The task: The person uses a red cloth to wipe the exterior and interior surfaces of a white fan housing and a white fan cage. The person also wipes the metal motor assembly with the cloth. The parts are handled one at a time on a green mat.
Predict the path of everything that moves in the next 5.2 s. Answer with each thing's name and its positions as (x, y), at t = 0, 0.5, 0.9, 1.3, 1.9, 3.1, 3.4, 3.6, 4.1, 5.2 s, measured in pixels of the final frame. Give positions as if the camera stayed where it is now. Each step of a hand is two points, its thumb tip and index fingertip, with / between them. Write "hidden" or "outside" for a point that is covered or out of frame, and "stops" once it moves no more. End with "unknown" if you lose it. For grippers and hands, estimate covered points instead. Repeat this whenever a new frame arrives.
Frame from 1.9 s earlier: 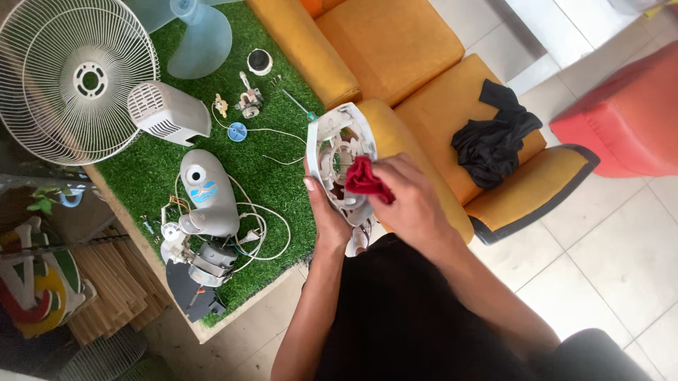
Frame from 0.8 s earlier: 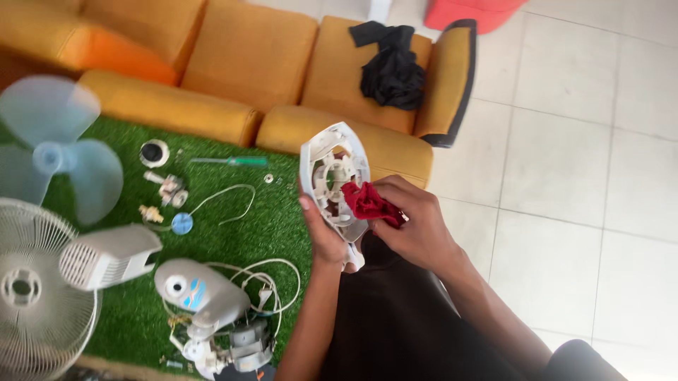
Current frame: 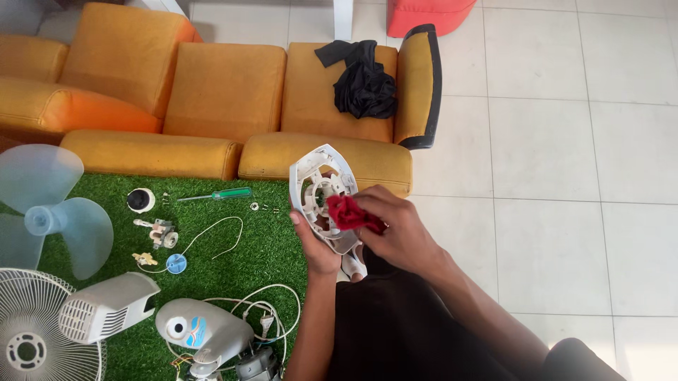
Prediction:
white plastic fan housing: (324, 198) (319, 199) (342, 183) (356, 175) (348, 178) (259, 205) (252, 211) (251, 213) (246, 210) (252, 210)
red cloth: (351, 214) (333, 212) (359, 201) (381, 192) (356, 211) (262, 237) (259, 238) (258, 238) (250, 231) (243, 211)
left hand: (288, 215)/(310, 181) (286, 220)/(305, 185) (308, 201)/(325, 168) (324, 192)/(350, 162) (313, 196)/(342, 169) (227, 232)/(257, 200) (220, 232)/(244, 201) (217, 236)/(241, 202) (217, 240)/(245, 207) (220, 229)/(248, 198)
right hand: (360, 228)/(350, 203) (347, 225)/(335, 202) (369, 217)/(363, 194) (389, 208)/(381, 184) (373, 225)/(359, 209) (287, 244)/(266, 235) (285, 242)/(263, 235) (284, 239)/(261, 232) (262, 237)/(244, 221) (253, 223)/(241, 205)

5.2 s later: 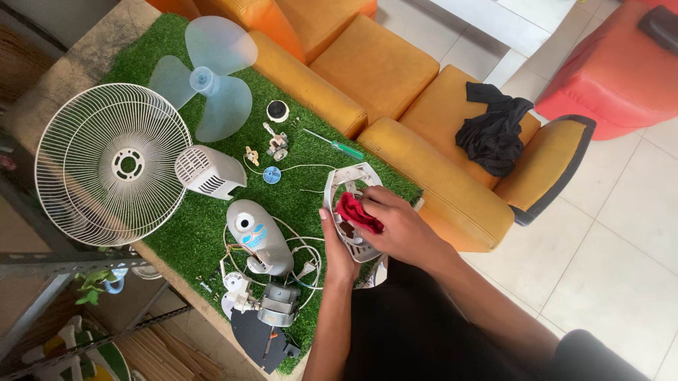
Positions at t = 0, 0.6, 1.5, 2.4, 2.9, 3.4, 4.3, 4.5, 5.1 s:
white plastic fan housing: (353, 210) (366, 204) (373, 205) (370, 215) (345, 210) (343, 208) (352, 199) (356, 195) (364, 198)
red cloth: (357, 213) (364, 202) (390, 169) (369, 172) (393, 165) (364, 177) (355, 182) (341, 198) (348, 187)
left hand: (321, 212)/(353, 197) (330, 205)/(361, 188) (332, 204)/(371, 183) (325, 215)/(349, 186) (297, 223)/(332, 193) (297, 219)/(329, 190) (317, 211)/(338, 180) (318, 207)/(344, 177) (323, 211)/(355, 181)
right hand: (360, 228)/(359, 207) (362, 214)/(366, 196) (383, 179)/(387, 161) (386, 176)/(374, 167) (384, 174)/(389, 158) (362, 192)/(373, 183) (356, 193)/(356, 181) (356, 207)/(349, 193) (348, 198)/(348, 185)

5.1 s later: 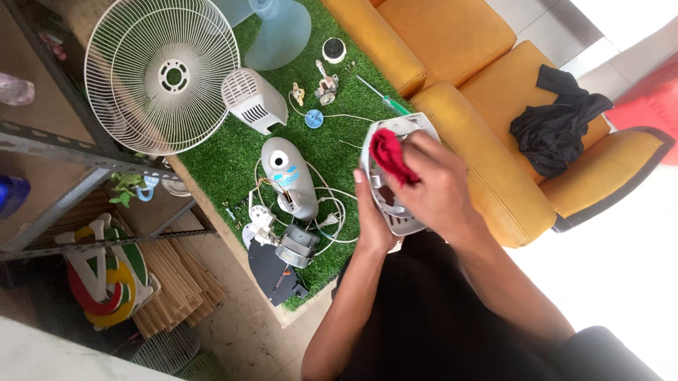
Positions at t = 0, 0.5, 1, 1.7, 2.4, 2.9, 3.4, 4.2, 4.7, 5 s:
white plastic fan housing: (398, 173) (388, 175) (372, 167) (373, 159) (351, 154) (360, 153) (369, 150) (389, 164) (348, 154) (360, 157)
red cloth: (391, 156) (401, 149) (428, 139) (402, 158) (416, 164) (391, 166) (388, 168) (390, 184) (429, 158) (420, 156)
left hand: (353, 174)/(392, 152) (345, 172)/(389, 152) (323, 171)/(366, 148) (339, 173)/(348, 134) (312, 164)/(323, 133) (323, 170)/(336, 128) (331, 169)/(347, 127) (356, 174)/(372, 134) (302, 168)/(319, 134) (320, 180)/(334, 133)
right hand: (387, 167)/(392, 153) (398, 157)/(408, 143) (427, 151)/(428, 130) (415, 172)/(399, 150) (417, 178)/(412, 161) (403, 182)/(390, 154) (401, 180)/(388, 154) (397, 194)/(386, 174) (430, 167)/(417, 144) (414, 159)/(416, 146)

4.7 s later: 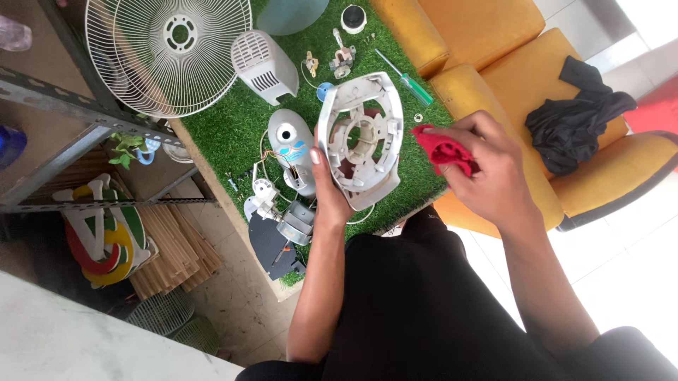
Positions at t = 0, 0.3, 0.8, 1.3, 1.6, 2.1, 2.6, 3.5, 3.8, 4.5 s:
white plastic fan housing: (360, 139) (374, 143) (373, 139) (369, 129) (372, 128) (371, 135) (400, 142) (408, 151) (419, 154) (413, 164)
red cloth: (445, 150) (436, 147) (413, 149) (429, 176) (406, 178) (422, 210) (415, 232) (474, 183) (433, 196) (426, 191)
left hand: (311, 148)/(331, 115) (331, 163)/(348, 114) (338, 158)/(348, 108) (326, 148)/(343, 101) (328, 160)/(343, 102) (324, 167)/(341, 119) (364, 202)/(378, 127) (342, 163)/(382, 130) (359, 165)/(402, 149) (354, 158)/(398, 146)
right hand: (445, 160)/(435, 134) (429, 150)/(433, 137) (423, 164)/(403, 137) (425, 168)/(413, 148) (410, 187)/(401, 157) (416, 190)/(410, 173) (401, 213)/(396, 205) (467, 166)/(461, 164) (431, 189)/(425, 166) (426, 193)/(405, 158)

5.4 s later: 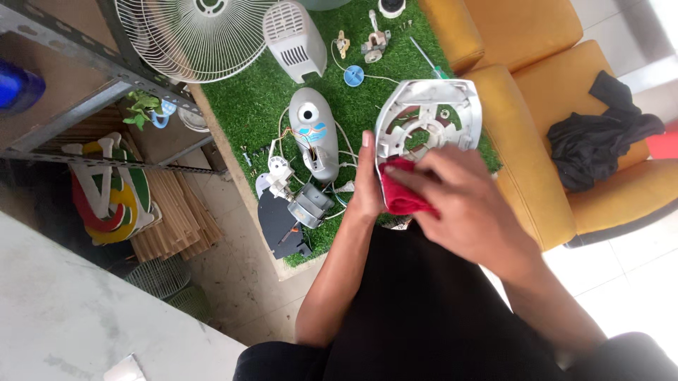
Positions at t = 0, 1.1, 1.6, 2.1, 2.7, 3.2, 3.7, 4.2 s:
white plastic fan housing: (426, 140) (417, 154) (411, 151) (407, 154) (410, 161) (402, 166) (371, 173) (317, 158)
red cloth: (405, 188) (408, 141) (400, 147) (399, 149) (451, 122) (449, 131) (475, 147) (432, 169)
left hand: (366, 134)/(419, 130) (368, 137)/(408, 134) (362, 135)/(403, 133) (363, 134)/(402, 131) (364, 140)/(404, 137) (363, 145)/(398, 144) (327, 166)/(358, 149) (272, 175)/(292, 136)
right hand: (415, 200)/(394, 166) (417, 153)/(396, 118) (415, 165)/(385, 138) (414, 169)/(381, 140) (465, 133)/(426, 113) (462, 146)/(431, 124) (478, 132)/(470, 119) (426, 151)/(421, 150)

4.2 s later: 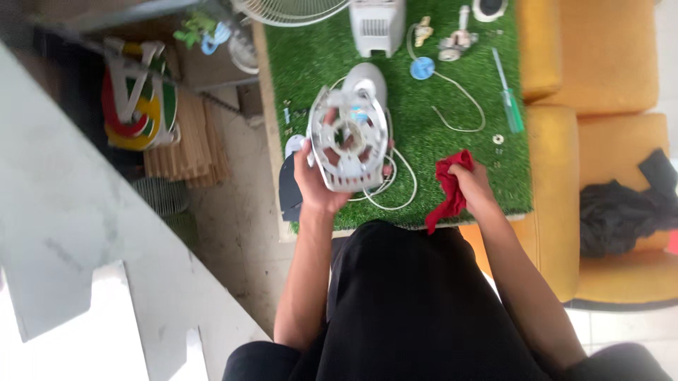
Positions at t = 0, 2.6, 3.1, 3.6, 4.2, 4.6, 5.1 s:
white plastic fan housing: (347, 138) (291, 73) stops
red cloth: (450, 187) (430, 160) (435, 164) (431, 159) (437, 188) (417, 215) (388, 210)
right hand: (451, 168)/(446, 165) (425, 134)/(421, 136) (429, 141)/(426, 142) (427, 138)/(424, 140) (436, 164)/(434, 161) (420, 198)/(413, 191) (391, 202)/(389, 189)

